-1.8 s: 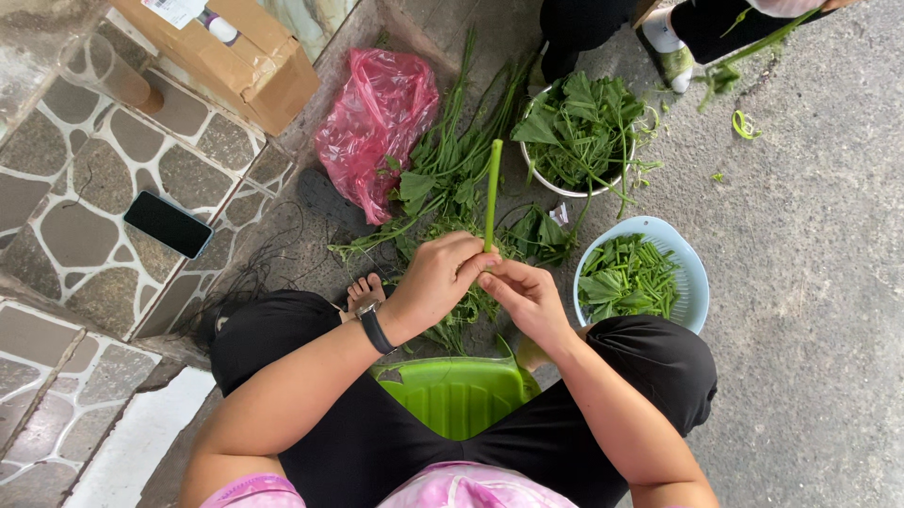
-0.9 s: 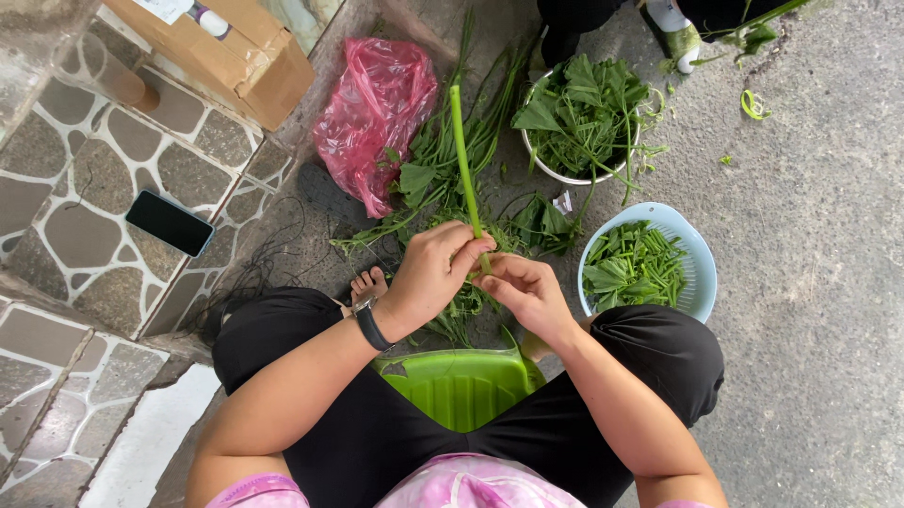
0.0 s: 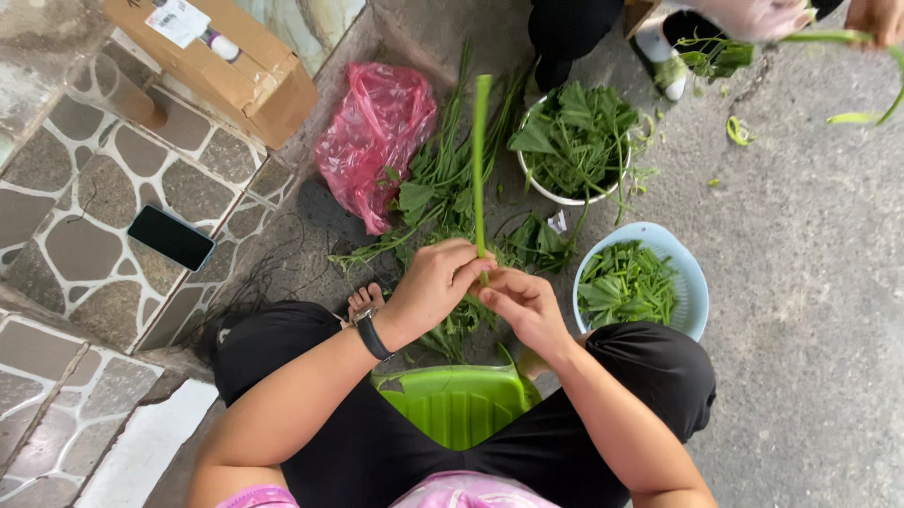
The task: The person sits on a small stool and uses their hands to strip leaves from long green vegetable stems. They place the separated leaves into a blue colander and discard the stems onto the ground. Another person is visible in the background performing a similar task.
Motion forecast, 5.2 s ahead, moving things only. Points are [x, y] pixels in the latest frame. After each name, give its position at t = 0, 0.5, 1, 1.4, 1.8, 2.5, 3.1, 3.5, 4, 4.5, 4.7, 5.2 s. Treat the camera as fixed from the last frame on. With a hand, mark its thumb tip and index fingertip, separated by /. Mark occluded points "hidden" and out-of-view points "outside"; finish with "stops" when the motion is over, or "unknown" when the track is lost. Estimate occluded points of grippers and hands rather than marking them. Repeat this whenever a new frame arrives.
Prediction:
long green vegetable stem: [480, 233] [467, 229] [467, 227] [460, 225] [458, 223] [406, 187] [102, 200] [471, 238] [514, 260] [540, 274] [443, 236] [523, 273]
left hand: [488, 255]/[486, 267] [486, 250]/[487, 260] [490, 260]/[495, 259] [486, 254]/[489, 258] [482, 249]/[487, 253] [427, 193]/[439, 203] outside/[2, 220] [444, 268]/[454, 256] [521, 274]/[538, 253] [533, 278]/[544, 265] [531, 278]/[544, 264] [514, 276]/[533, 252]
right hand: [473, 291]/[470, 294] [478, 290]/[477, 298] [477, 296]/[471, 298] [474, 292]/[472, 300] [469, 291]/[474, 304] [467, 299]/[468, 309] [501, 322]/[509, 330] [511, 262]/[519, 218] [499, 276]/[501, 290] [556, 286]/[546, 275] [556, 285]/[548, 284] [528, 279]/[528, 277]

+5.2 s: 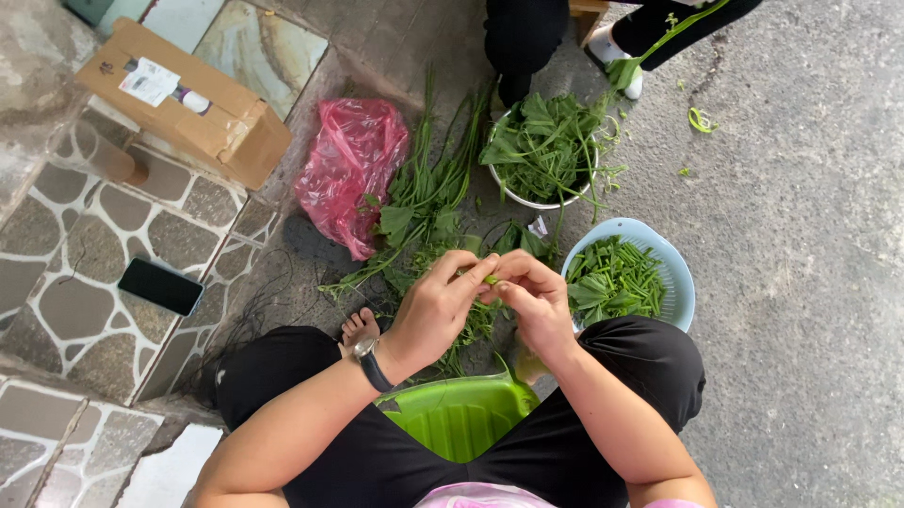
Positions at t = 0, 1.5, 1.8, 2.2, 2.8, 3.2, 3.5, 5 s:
long green vegetable stem: [489, 279] [478, 266] [478, 271] [478, 276] [470, 267] [473, 264] [468, 261] [460, 259]
left hand: [481, 284]/[494, 259] [480, 265]/[483, 264] [474, 261]/[481, 264] [472, 261]/[478, 265] [472, 266]/[471, 269] [470, 268]/[474, 269] [468, 264]/[472, 267] [460, 262]/[464, 265]
right hand: [494, 285]/[494, 283] [490, 284]/[488, 281] [494, 283]/[492, 281] [501, 280]/[496, 279] [477, 286]/[470, 293] [467, 285]/[462, 282] [468, 290]/[464, 283] [468, 295]/[465, 294]

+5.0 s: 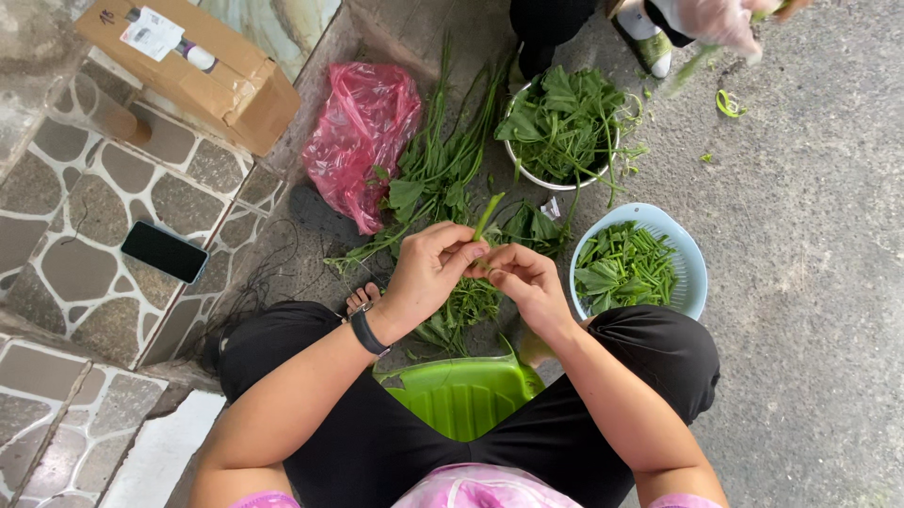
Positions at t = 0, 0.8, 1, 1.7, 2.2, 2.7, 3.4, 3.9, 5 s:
long green vegetable stem: [477, 237] [479, 237] [487, 248] [472, 233] [485, 247] [474, 238] [465, 223] [448, 210] [389, 189]
left hand: [477, 241]/[480, 244] [488, 245]/[485, 241] [488, 257]/[485, 248] [470, 237]/[475, 243] [490, 255]/[483, 245] [479, 245]/[474, 246] [473, 231]/[473, 240] [448, 218]/[462, 235] [381, 195]/[389, 186]

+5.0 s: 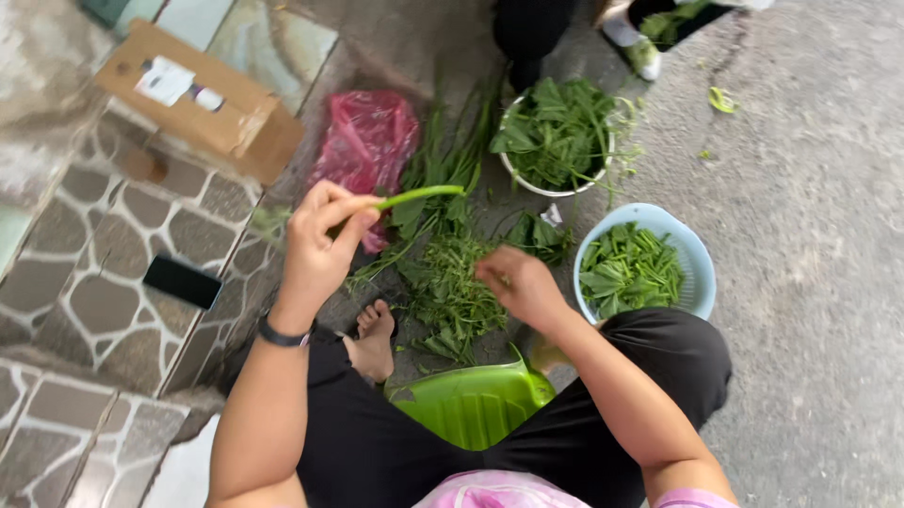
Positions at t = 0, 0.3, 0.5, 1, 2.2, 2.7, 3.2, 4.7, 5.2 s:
long green vegetable stem: [381, 205] [416, 233] [428, 236] [481, 275] [472, 269] [462, 260] [467, 265] [477, 264] [456, 250]
left hand: [374, 211]/[381, 201] [411, 234]/[417, 228] [419, 235]/[428, 232] [471, 274]/[494, 252] [478, 267]/[484, 274] [468, 260]/[471, 265] [476, 270]/[474, 262] [475, 264]/[482, 253] [469, 255]/[467, 258]
right hand: [479, 274]/[475, 270] [503, 257]/[488, 229] [507, 272]/[498, 265] [486, 281]/[481, 278] [492, 285]/[489, 287] [506, 296]/[502, 300] [477, 279]/[469, 288] [471, 285]/[460, 284] [471, 297]/[454, 289]

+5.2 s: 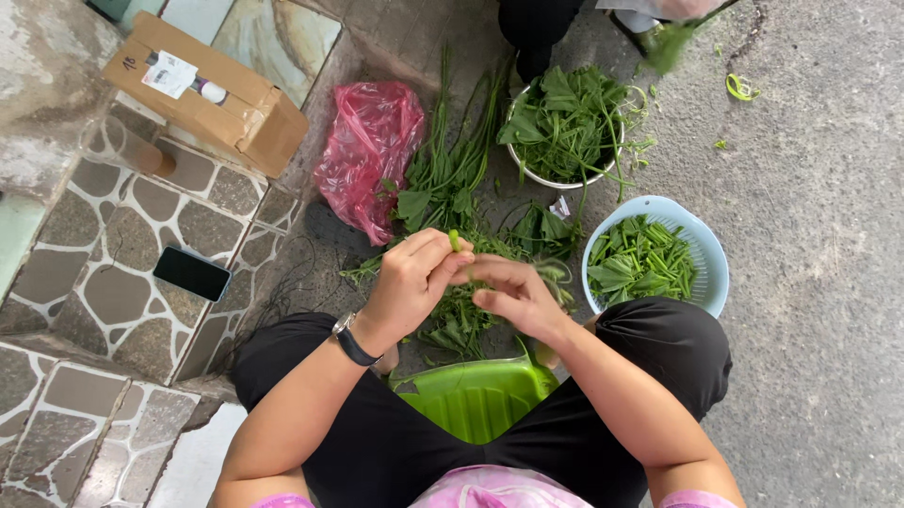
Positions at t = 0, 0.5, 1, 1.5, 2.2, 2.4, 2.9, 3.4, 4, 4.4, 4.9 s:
long green vegetable stem: [455, 246] [255, 227] [462, 239] [492, 271] [472, 272] [490, 270] [483, 258] [398, 196] [485, 267] [485, 277] [490, 281]
left hand: [469, 252]/[466, 254] [226, 175]/[244, 185] [448, 256]/[463, 239] [487, 274]/[496, 264] [493, 269]/[494, 266] [493, 270]/[497, 268] [479, 257]/[487, 253] [394, 213]/[401, 172] [481, 274]/[485, 234] [483, 284]/[480, 251] [487, 287]/[482, 256]
right hand: [471, 294]/[454, 285] [492, 268]/[492, 272] [495, 249]/[480, 232] [499, 274]/[496, 265] [542, 266]/[525, 250] [511, 269]/[505, 264] [514, 258]/[509, 262] [496, 315]/[440, 281] [498, 265]/[485, 258] [488, 278]/[484, 267] [497, 278]/[493, 269]

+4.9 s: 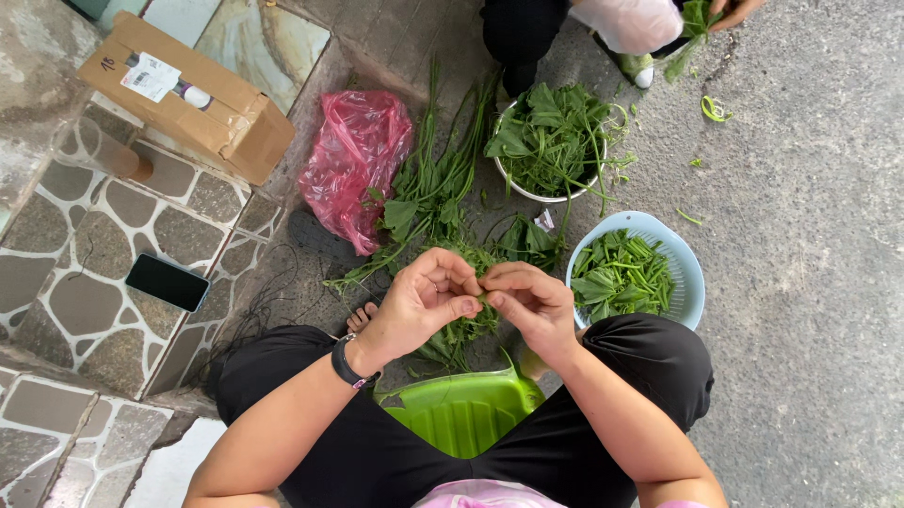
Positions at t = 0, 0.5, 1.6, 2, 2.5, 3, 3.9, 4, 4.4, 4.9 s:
long green vegetable stem: [480, 296] [483, 296] [481, 288] [481, 294] [479, 301] [484, 302] [482, 307] [484, 308] [479, 326] [462, 304]
left hand: [478, 303]/[472, 271] [476, 308]/[473, 276] [474, 297]/[476, 278] [476, 302]/[477, 283] [471, 306]/[470, 294] [475, 309]/[473, 295] [474, 313]/[477, 299] [475, 314]/[478, 300] [479, 330]/[484, 317] [467, 306]/[464, 297]
right hand: [487, 294]/[484, 285] [494, 290]/[491, 281] [480, 294]/[484, 270] [490, 293]/[486, 275] [480, 310]/[493, 272] [492, 310]/[490, 289] [509, 290]/[497, 284] [512, 288]/[499, 282] [522, 278]/[506, 278] [598, 268]/[610, 247]

